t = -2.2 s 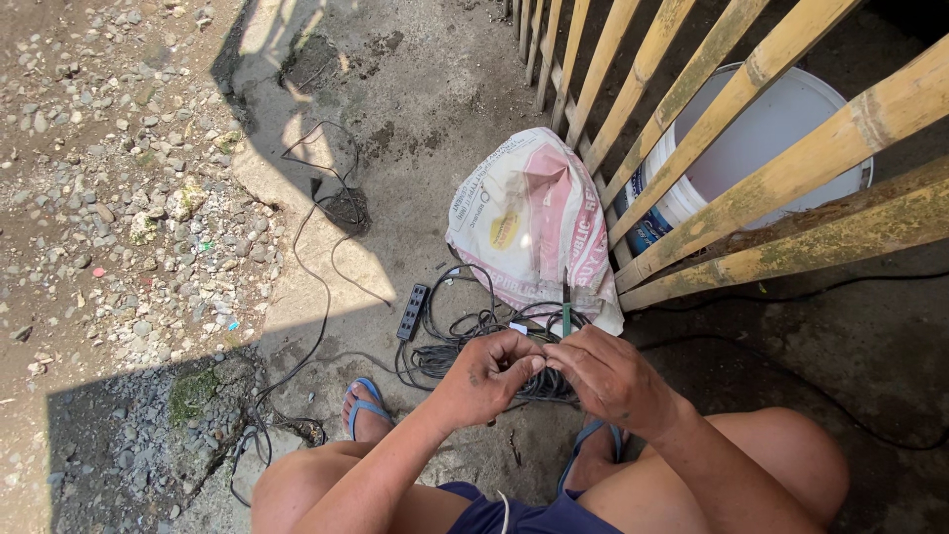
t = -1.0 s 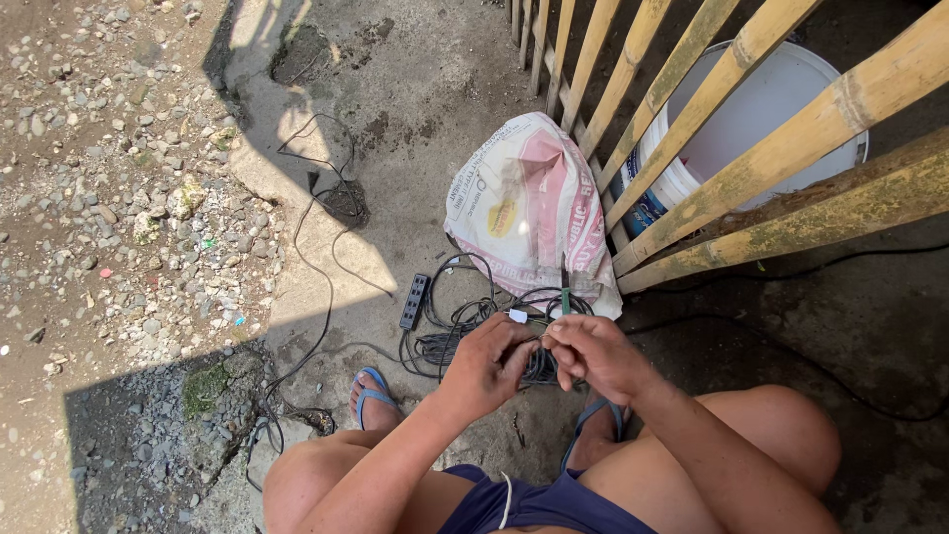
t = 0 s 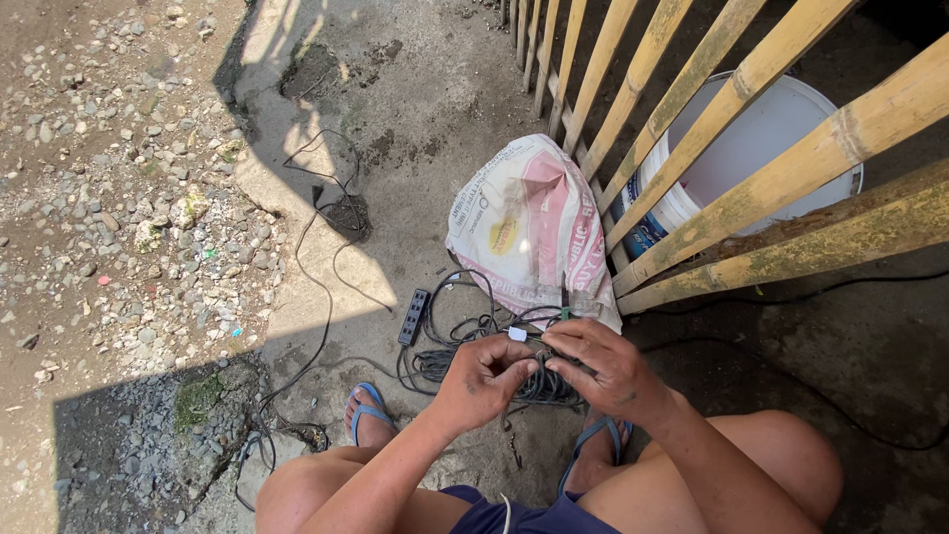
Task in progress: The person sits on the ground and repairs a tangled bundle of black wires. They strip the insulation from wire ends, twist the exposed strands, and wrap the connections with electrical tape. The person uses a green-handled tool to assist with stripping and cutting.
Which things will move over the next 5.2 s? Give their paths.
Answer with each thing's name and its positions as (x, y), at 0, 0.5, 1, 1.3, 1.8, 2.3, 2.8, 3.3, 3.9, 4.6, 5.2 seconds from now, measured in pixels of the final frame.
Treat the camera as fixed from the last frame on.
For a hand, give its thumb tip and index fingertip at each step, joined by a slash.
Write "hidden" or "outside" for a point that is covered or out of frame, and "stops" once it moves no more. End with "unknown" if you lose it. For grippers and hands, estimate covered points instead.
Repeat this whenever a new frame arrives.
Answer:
left hand: (534, 367)/(530, 363) (534, 378)/(535, 363) (530, 370)/(529, 376) (529, 379)/(530, 368) (526, 373)/(527, 375) (532, 390)/(535, 380) (537, 401)/(540, 389) (527, 383)/(529, 377) (524, 380)/(524, 373) (532, 389)/(534, 399) (533, 372)/(532, 361)
right hand: (554, 369)/(549, 339) (554, 354)/(549, 369) (551, 378)/(550, 353) (548, 368)/(554, 362) (550, 376)/(546, 356) (555, 381)/(565, 394) (564, 395)/(557, 395) (558, 384)/(551, 359) (553, 375)/(547, 360) (558, 397)/(551, 382) (558, 369)/(549, 359)

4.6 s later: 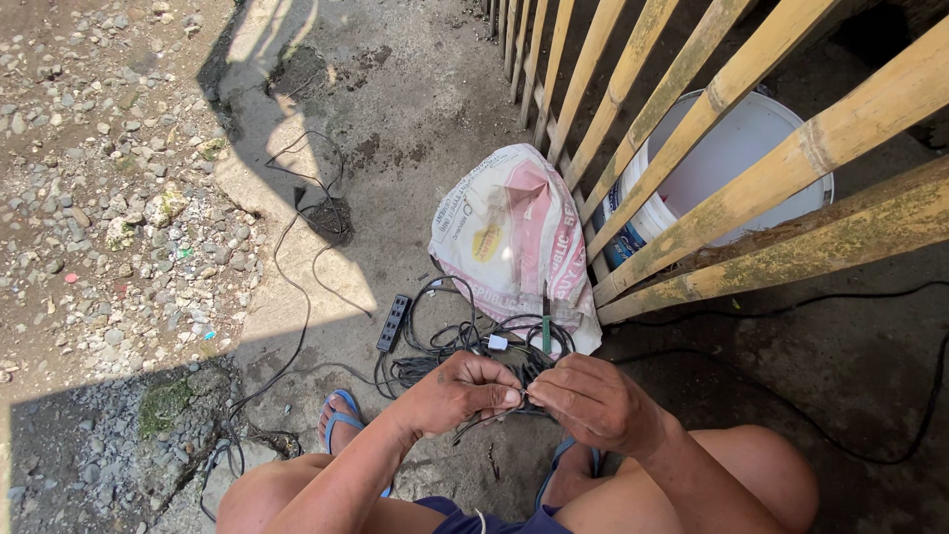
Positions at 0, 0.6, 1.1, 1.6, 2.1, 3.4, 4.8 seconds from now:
left hand: (517, 396)/(519, 406) (519, 379)/(518, 368) (517, 368)/(524, 340) (512, 374)/(519, 355) (522, 389)/(524, 374) (505, 365)/(504, 355) (458, 378)/(460, 369)
right hand: (542, 404)/(535, 389) (544, 377)/(535, 367) (531, 370)/(529, 363) (530, 372)/(534, 363) (538, 383)/(541, 374) (575, 299)/(568, 291) (576, 398)/(554, 390)

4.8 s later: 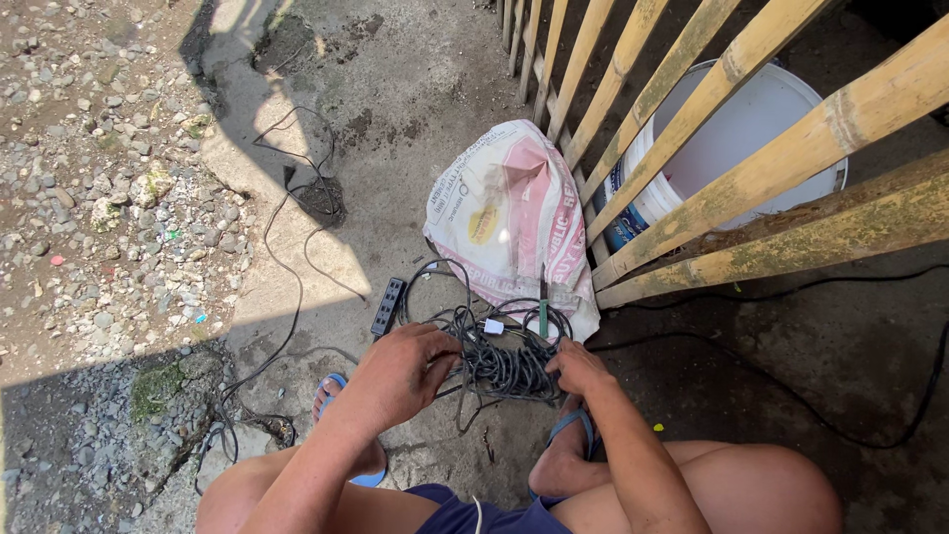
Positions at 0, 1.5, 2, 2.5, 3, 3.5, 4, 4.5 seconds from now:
tangled black wire bundle: (486, 359) (464, 351) stops
green-handled knife: (543, 304) (543, 304) (543, 304) (543, 304) (553, 293) (544, 289) (554, 288) (607, 391)
roll of black electrical tape: hidden (565, 372) (559, 383) (571, 402) (568, 400) (565, 398) (560, 387) (542, 376)
left hand: (454, 363)/(455, 353) (568, 388)/(564, 365) (562, 394)/(561, 391) (558, 411)/(562, 404) (560, 410)/(542, 416) (552, 409)/(553, 402) (549, 396)/(544, 393) (533, 385)/(530, 384)
right hand: (569, 379)/(547, 372) (588, 373)/(590, 365) (591, 377)/(597, 372) (593, 366)/(595, 364) (552, 314)/(563, 306) (539, 310)/(550, 300) (543, 307)/(552, 291) (619, 417)/(619, 388)

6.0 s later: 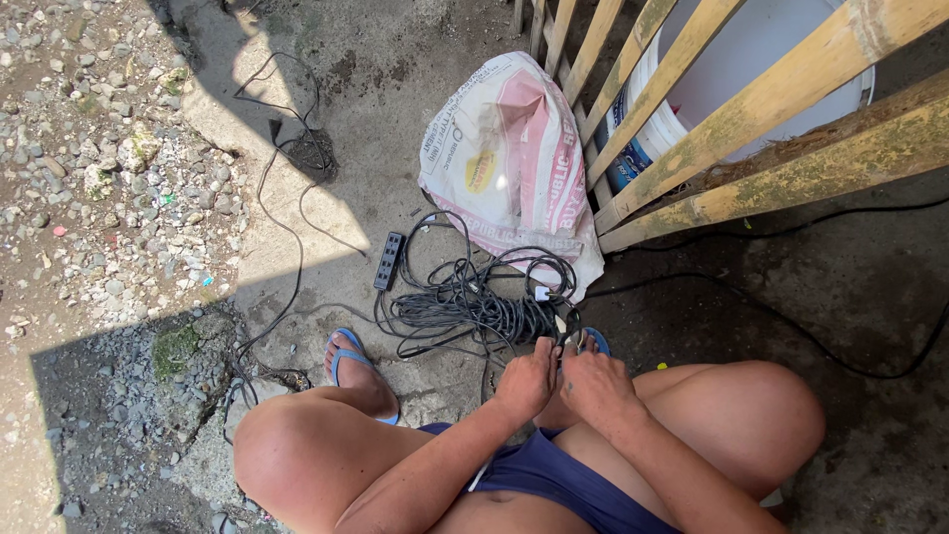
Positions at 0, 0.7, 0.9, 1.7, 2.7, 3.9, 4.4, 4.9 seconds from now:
green-handled knife: (575, 349) (554, 238) stops
strip of black electrical tape: hidden (543, 317) (534, 318) (550, 299) (519, 352) (548, 346) (499, 370) (489, 356)
left hand: (557, 354)/(548, 351) (534, 340)/(532, 331) (520, 337)/(518, 326) (484, 327)/(491, 315) (501, 338)/(515, 338) (503, 361)/(503, 351) (491, 406)/(499, 399) (480, 396)/(485, 385)
right hand: (572, 373)/(576, 361) (544, 290)/(533, 295) (531, 299)/(529, 322) (565, 308)/(558, 300) (535, 360)/(532, 352) (552, 350)/(547, 338) (507, 396)/(483, 389) (502, 351)/(486, 348)

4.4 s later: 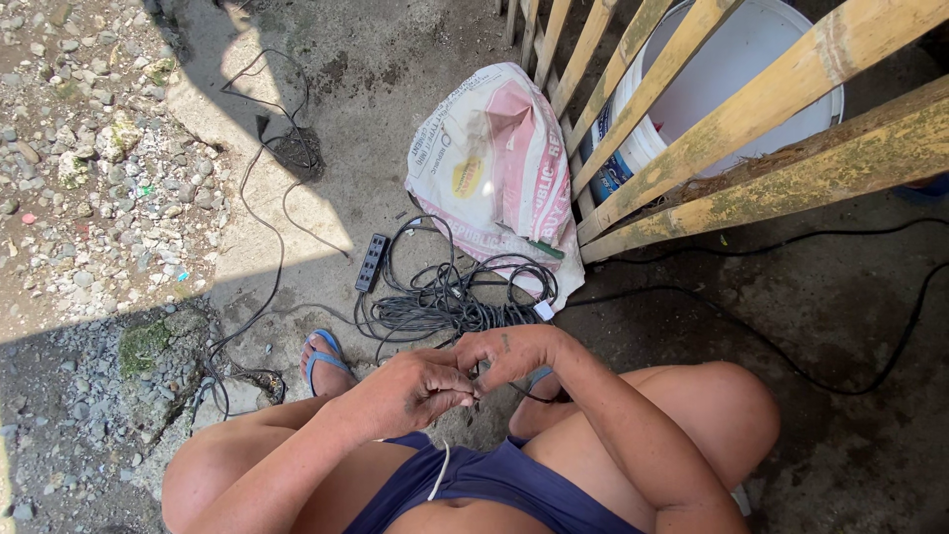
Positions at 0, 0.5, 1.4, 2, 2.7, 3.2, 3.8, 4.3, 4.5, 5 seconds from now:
strip of black electrical tape: (477, 371) (467, 356) (473, 342) (489, 344) (480, 348) (479, 336) (478, 334) (467, 337) (460, 355) (458, 375)
left hand: (465, 404)/(474, 397) (456, 395)/(462, 385) (455, 329)/(464, 330) (464, 354)/(468, 347) (457, 378)/(485, 347) (471, 368)/(469, 315) (473, 351)/(485, 359) (470, 356)/(473, 364) (462, 369)/(465, 378) (453, 382)/(461, 385)
right hand: (484, 397)/(461, 390) (480, 351)/(465, 349) (495, 382)/(494, 374) (497, 355)/(487, 333) (491, 337)/(481, 352) (489, 325)/(483, 330) (483, 335)/(482, 326) (477, 348)/(478, 334) (475, 380)/(472, 367) (488, 393)/(479, 377)

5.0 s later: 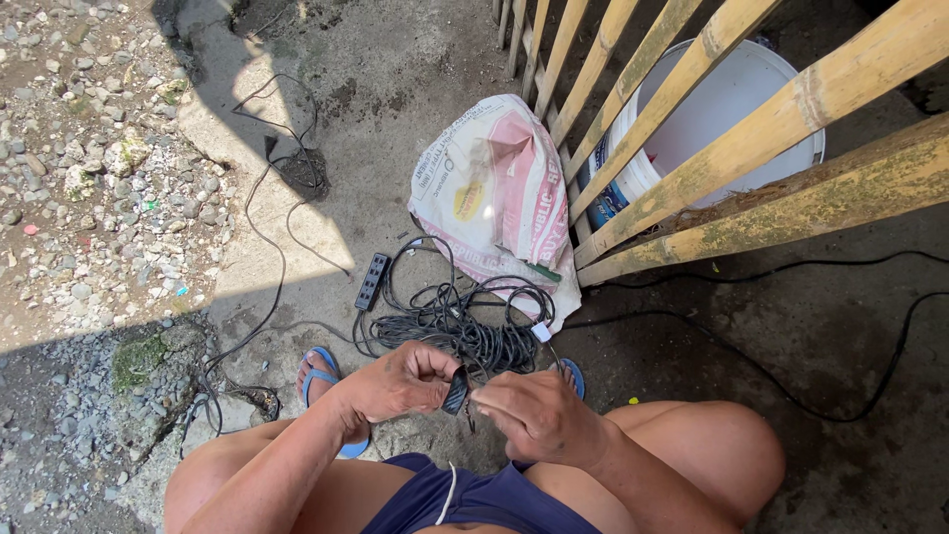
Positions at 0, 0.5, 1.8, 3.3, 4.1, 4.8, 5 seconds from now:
tangled black wire bundle: (457, 331) (447, 326) (426, 335) (429, 340) (424, 341) stops
strip of black electrical tape: (457, 392) (473, 372) (455, 372) (455, 377) (451, 384) (448, 377) (453, 373)
left hand: (452, 398)/(459, 401) (453, 389)/(471, 371) (437, 380)/(447, 358) (448, 378)/(436, 390) (426, 412)/(458, 400) (440, 400)/(456, 391) (429, 403)/(437, 382)
right hand: (487, 410)/(479, 393) (491, 390)/(486, 385) (466, 381)/(468, 376) (460, 390)/(466, 385) (472, 393)/(473, 387) (465, 386)/(466, 375) (471, 375)/(470, 365)

